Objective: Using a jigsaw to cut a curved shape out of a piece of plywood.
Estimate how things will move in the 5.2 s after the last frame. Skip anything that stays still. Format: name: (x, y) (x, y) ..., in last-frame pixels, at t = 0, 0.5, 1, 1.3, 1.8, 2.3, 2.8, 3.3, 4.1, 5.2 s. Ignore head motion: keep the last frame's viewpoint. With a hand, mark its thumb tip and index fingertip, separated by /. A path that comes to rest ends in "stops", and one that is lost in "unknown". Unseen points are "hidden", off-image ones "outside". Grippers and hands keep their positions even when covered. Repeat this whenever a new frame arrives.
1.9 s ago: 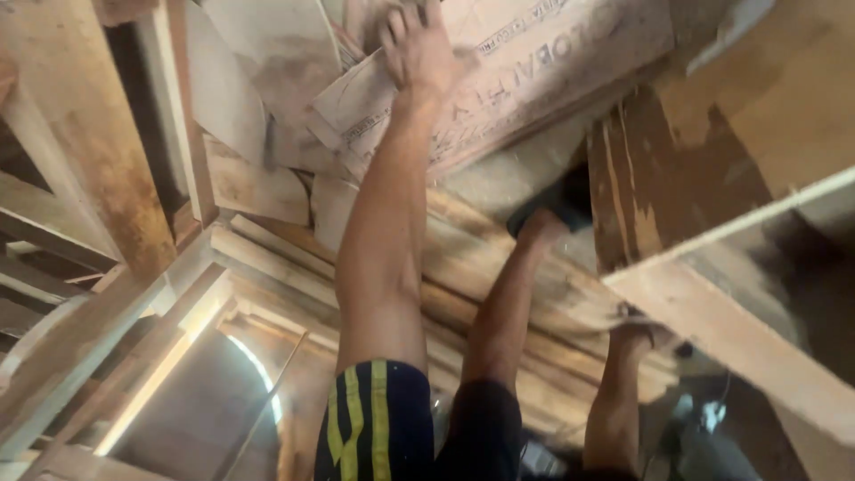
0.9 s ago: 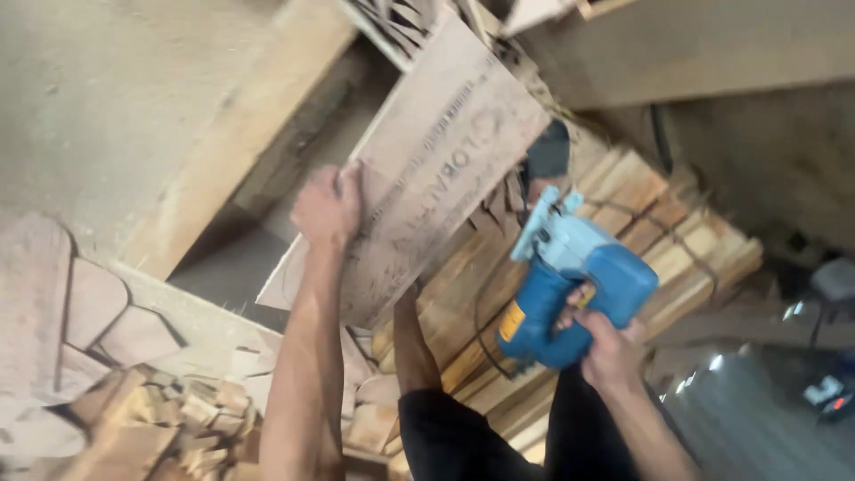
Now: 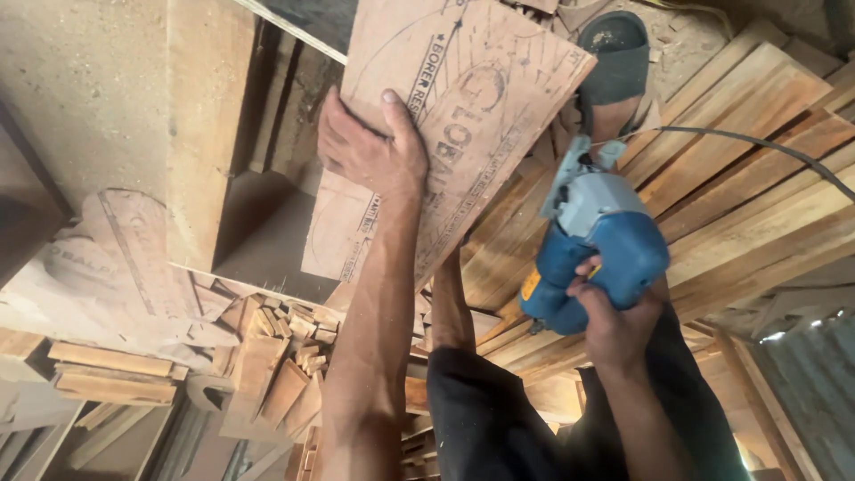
printed plywood board: (434, 140) (429, 143) (413, 147) (331, 156) (413, 97) (418, 87) (401, 83) (393, 81) (380, 80) (314, 78)
blue and grey corded jigsaw: (594, 240) (593, 245) (586, 242) (586, 255) (568, 259) (578, 223) (574, 212) (576, 205) (578, 190) (574, 111)
left hand: (390, 96)/(332, 88) (384, 103)/(326, 97) (300, 138)/(321, 160) (362, 45)/(339, 60) (328, 77)/(344, 93) (337, 65)/(356, 88) (332, 58)/(344, 91) (328, 58)/(339, 91) (333, 76)/(333, 99) (336, 90)/(335, 109)
right hand: (581, 286)/(594, 264) (588, 277)/(602, 254) (596, 273)/(603, 247) (591, 284)/(596, 261) (556, 312)/(563, 296) (562, 281)/(569, 265) (559, 269)/(561, 258) (558, 267)/(564, 252) (566, 248)/(569, 234) (587, 188)/(587, 173)

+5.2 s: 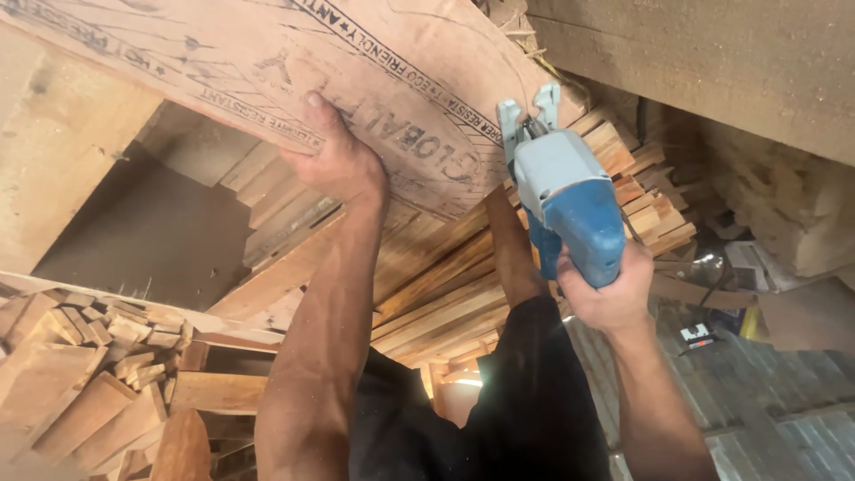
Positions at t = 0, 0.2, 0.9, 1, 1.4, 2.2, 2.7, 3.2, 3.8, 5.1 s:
printed plywood board: (281, 69) (298, 76) (382, 85) (386, 80) (384, 79) (390, 73) (398, 71) (395, 61) (392, 49) (395, 28)
blue and grey corded jigsaw: (564, 190) (562, 190) (562, 217) (565, 214) (568, 181) (560, 135) (555, 112) (543, 92) (521, 89) (484, 176)
left hand: (315, 96)/(292, 109) (318, 96)/(292, 111) (360, 77)/(310, 85) (360, 79)/(313, 85) (361, 76)/(313, 87) (363, 81)/(323, 93) (375, 80)/(333, 97) (374, 80)/(335, 97) (376, 77)/(338, 97) (378, 116)/(336, 119)
right hand: (565, 257)/(567, 244) (563, 261)/(567, 248) (557, 278)/(558, 266) (561, 274)/(562, 263) (573, 254)/(575, 241) (589, 218)/(592, 196) (605, 201)/(610, 177) (599, 185)/(603, 157) (556, 188)/(550, 161) (479, 228)/(484, 215)

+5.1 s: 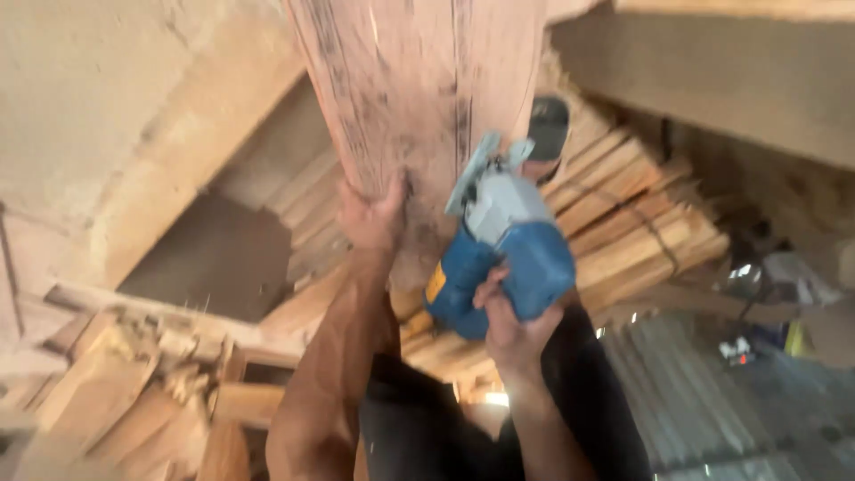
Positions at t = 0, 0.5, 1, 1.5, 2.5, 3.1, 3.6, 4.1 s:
printed plywood board: (421, 100) (419, 105) (420, 106) (424, 112) (438, 95) (446, 97) stops
blue and grey corded jigsaw: (501, 243) (519, 225) (538, 196) (554, 170) (568, 101) (573, 62) (562, 38) outside
left hand: (403, 177)/(363, 176) (405, 180)/(365, 180) (407, 182)/(368, 183) (412, 182)/(372, 186) (421, 181)/(383, 187) (426, 180)/(391, 185) stops
right hand: (495, 290)/(500, 279) (512, 278)/(516, 264) (532, 251)/(536, 230) (552, 227)/(554, 203) (577, 168)/(581, 139) (585, 137)/(587, 115) (582, 110)/(585, 83) (594, 73)/(598, 37)

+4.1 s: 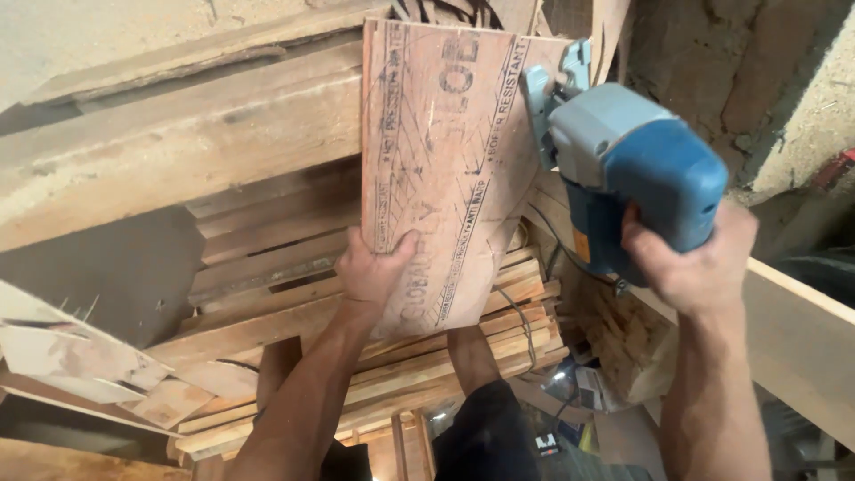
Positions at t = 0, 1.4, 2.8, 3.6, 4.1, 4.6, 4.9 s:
printed plywood board: (452, 167) (420, 188) (401, 191) (392, 193) stops
blue and grey corded jigsaw: (621, 163) (499, 293) (536, 270) (526, 284) (513, 294) (514, 292) (521, 286)
left hand: (412, 236)/(371, 232) (441, 161)/(425, 119) (438, 156)/(410, 117) (437, 160)/(408, 125) stops
right hand: (631, 226)/(638, 202) (477, 334)/(490, 324) (519, 326)/(525, 317) (512, 338)/(517, 325) (492, 341)/(502, 325) (494, 336)/(505, 316) (503, 334)/(512, 314)

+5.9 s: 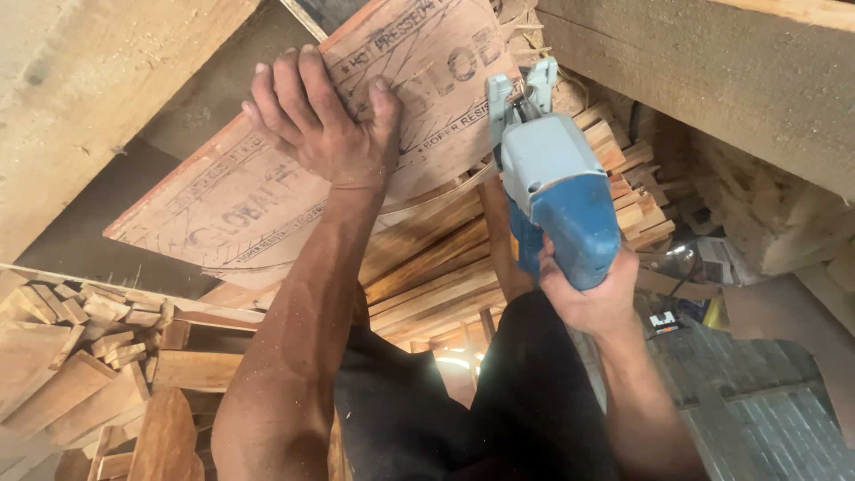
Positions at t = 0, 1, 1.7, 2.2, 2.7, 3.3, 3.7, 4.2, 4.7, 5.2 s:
printed plywood board: (327, 158) (319, 157) (302, 152) (298, 152) (295, 152) (290, 163) (281, 179) (321, 169) (297, 186) (293, 89)
blue and grey corded jigsaw: (553, 178) (554, 148) (543, 126) (533, 103) (527, 73) (529, 55) (520, 44) (555, 51) (558, 203) (510, 252)
left hand: (371, 80)/(309, 52) (373, 80)/(312, 55) (367, 75)/(305, 52) (365, 74)/(303, 53) (366, 72)/(305, 53) (372, 73)/(312, 50) (369, 73)/(311, 54) (479, 233)/(452, 201) (332, 212)/(281, 250) (224, 105)/(262, 111)
right hand: (547, 256)/(548, 239) (564, 245)/(564, 233) (560, 227)/(560, 215) (554, 209)/(552, 197) (570, 185)/(561, 159) (593, 175)/(585, 120) (611, 167)/(601, 106) (643, 183)/(644, 121) (575, 268)/(573, 246) (498, 298)/(501, 285)

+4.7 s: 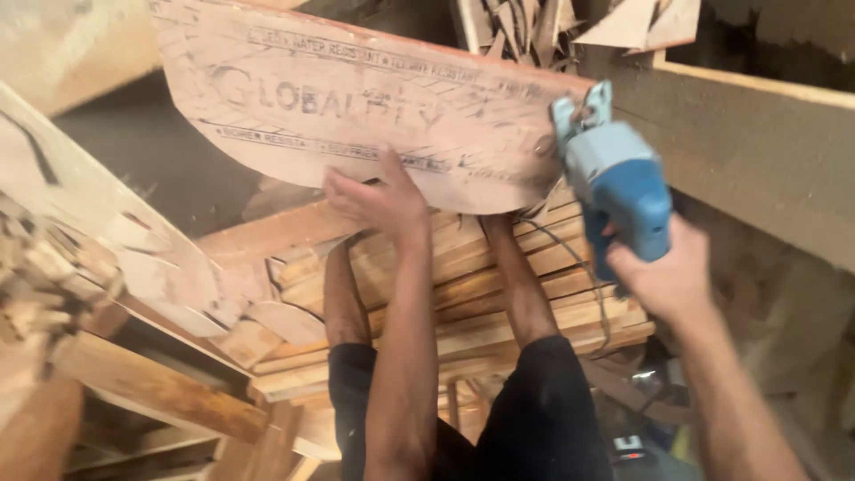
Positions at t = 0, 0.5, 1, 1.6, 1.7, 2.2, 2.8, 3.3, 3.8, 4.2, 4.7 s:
printed plywood board: (367, 114) (414, 16) (428, 19) (424, 20) (425, 18) (424, 25) (428, 22) (419, 25) (409, 30) (407, 30) (402, 37)
blue and grey corded jigsaw: (612, 180) (553, 221) (537, 221) (553, 211) (542, 218) (548, 215) (571, 202) (580, 188) (584, 172) (580, 167) (579, 159)
left hand: (388, 150)/(324, 171) outside/(374, 30) outside/(386, 24) outside/(382, 29) outside/(385, 21) outside/(383, 26) outside/(386, 23) outside/(380, 28) outside/(366, 34) outside/(360, 23) outside/(356, 29)
right hand: (613, 245)/(615, 226) (531, 261)/(538, 249) (512, 263)/(524, 247) (526, 260)/(538, 240) (515, 262)/(529, 242) (523, 261)/(538, 243) (550, 256)/(556, 244) (565, 255)/(570, 243) (570, 239)/(574, 230) (571, 235)/(576, 228) (576, 232)/(580, 223)

